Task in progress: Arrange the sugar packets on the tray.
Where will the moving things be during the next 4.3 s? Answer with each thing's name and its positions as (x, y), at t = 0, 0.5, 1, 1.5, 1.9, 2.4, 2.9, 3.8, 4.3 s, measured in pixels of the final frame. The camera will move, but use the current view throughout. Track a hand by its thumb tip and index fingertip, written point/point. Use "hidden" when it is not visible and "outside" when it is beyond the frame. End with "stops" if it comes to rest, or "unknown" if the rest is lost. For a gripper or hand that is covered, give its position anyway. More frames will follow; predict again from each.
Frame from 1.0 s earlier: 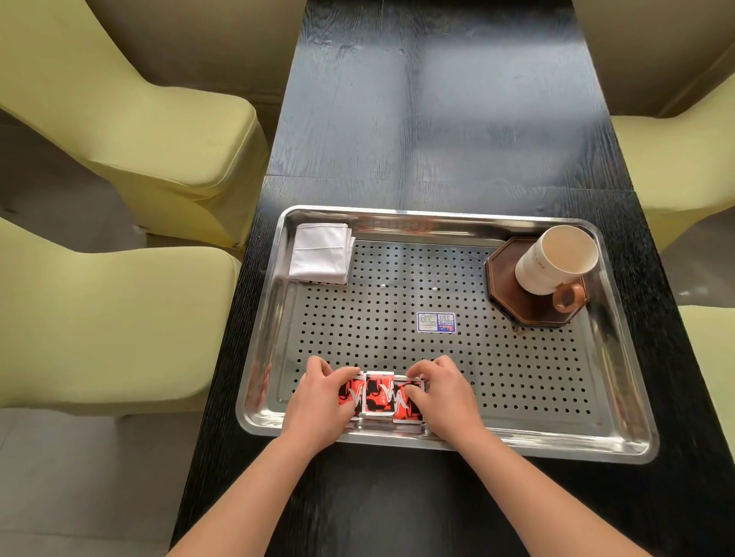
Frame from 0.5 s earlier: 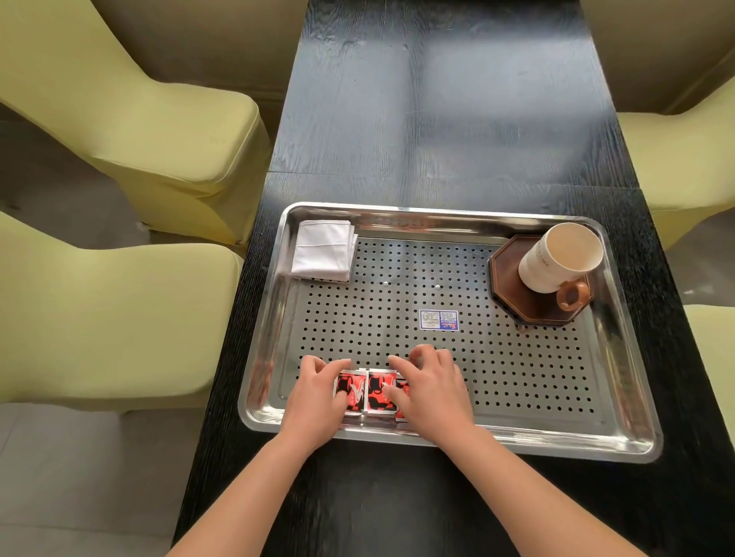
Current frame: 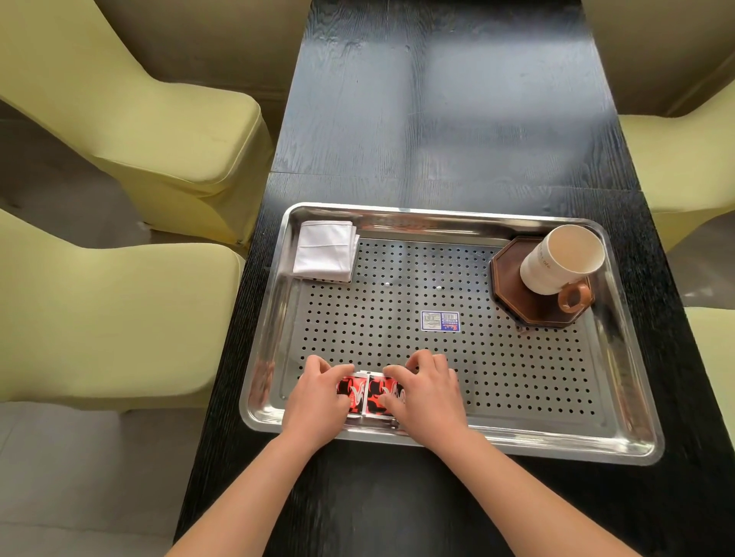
left hand: (343, 388)/(349, 358) (374, 398)/(360, 361) (368, 392)/(361, 366) (361, 390)/(368, 361) (361, 383)/(365, 354) (363, 404)/(355, 364) (351, 397)/(351, 359) (346, 394)/(350, 358) (337, 390)/(344, 355)
right hand: (378, 391)/(385, 366) (399, 391)/(406, 365) (397, 388)/(402, 368) (408, 382)/(410, 367) (406, 388)/(409, 366) (407, 388)/(410, 367) (390, 403)/(396, 368) (420, 396)/(426, 379) (421, 393)/(423, 371)

